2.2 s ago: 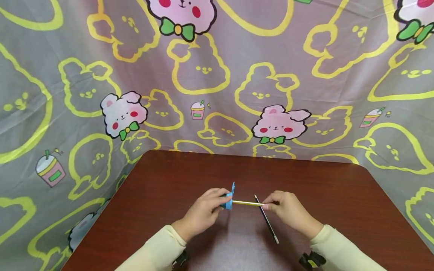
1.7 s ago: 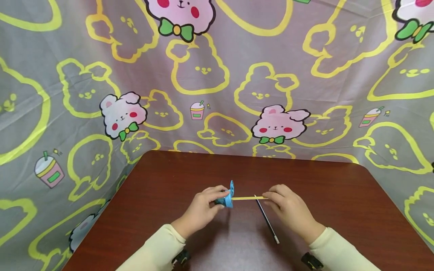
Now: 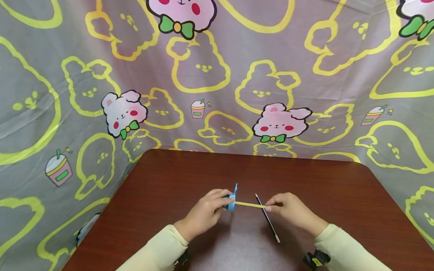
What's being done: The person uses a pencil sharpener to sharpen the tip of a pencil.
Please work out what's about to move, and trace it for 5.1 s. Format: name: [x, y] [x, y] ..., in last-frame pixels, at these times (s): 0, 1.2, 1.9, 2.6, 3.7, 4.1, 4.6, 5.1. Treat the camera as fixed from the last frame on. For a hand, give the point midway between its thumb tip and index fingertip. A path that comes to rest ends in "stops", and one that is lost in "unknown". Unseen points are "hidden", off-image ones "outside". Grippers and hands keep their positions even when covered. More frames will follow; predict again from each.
yellow pencil: [252, 205] [250, 200] [251, 204] [251, 201] [251, 202] [251, 196] [253, 203] [250, 196]
right hand: [264, 210] [262, 202] [265, 208] [263, 206] [265, 204] [264, 197] [265, 207] [262, 196]

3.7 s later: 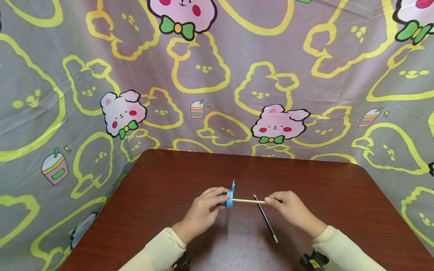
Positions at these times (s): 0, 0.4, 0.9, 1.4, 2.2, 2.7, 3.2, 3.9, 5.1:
yellow pencil: [250, 202] [250, 196] [252, 203] [249, 196] [250, 198] [251, 198] [252, 200] [251, 201] [262, 195]
right hand: [264, 204] [263, 197] [264, 207] [261, 196] [262, 200] [262, 200] [265, 201] [264, 203] [277, 203]

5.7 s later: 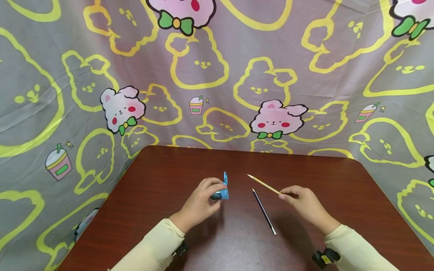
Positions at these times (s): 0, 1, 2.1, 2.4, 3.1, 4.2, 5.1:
yellow pencil: [267, 186] [276, 188] [275, 200] [274, 201] stops
right hand: [280, 196] [287, 201] [285, 212] [283, 212] [283, 212] [280, 214] [279, 207]

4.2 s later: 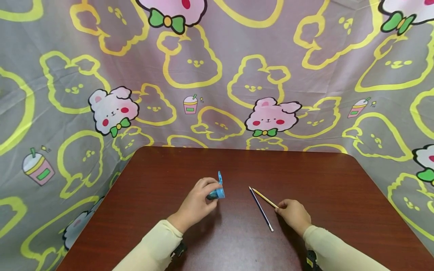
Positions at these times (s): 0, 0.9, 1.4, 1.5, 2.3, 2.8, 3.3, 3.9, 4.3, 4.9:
right hand: [277, 211] [276, 204] [276, 197] [275, 198] [266, 212] [266, 217] [265, 220] [265, 222] [266, 221] [268, 219]

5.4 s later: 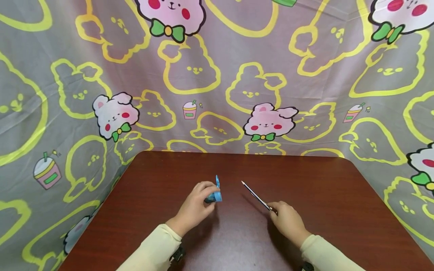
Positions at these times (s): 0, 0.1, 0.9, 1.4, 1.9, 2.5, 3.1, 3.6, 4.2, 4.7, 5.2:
dark blue pencil: [260, 199] [260, 199] [259, 193] [261, 193] [262, 191] [261, 193] [257, 194] [253, 196] [249, 197] [247, 199] [245, 199]
right hand: [270, 210] [270, 209] [275, 201] [276, 199] [280, 196] [279, 196] [276, 196] [271, 197] [268, 197] [264, 198] [262, 199]

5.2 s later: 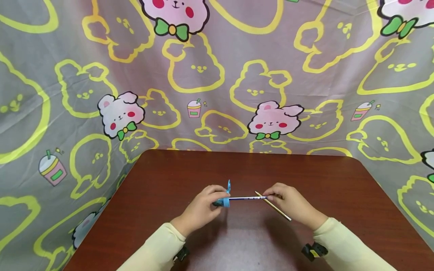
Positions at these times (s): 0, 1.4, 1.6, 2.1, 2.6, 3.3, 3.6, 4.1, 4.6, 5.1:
right hand: [266, 198] [267, 196] [265, 198] [264, 201] [264, 193] [263, 198] [263, 205] [263, 197] [263, 208] [260, 203]

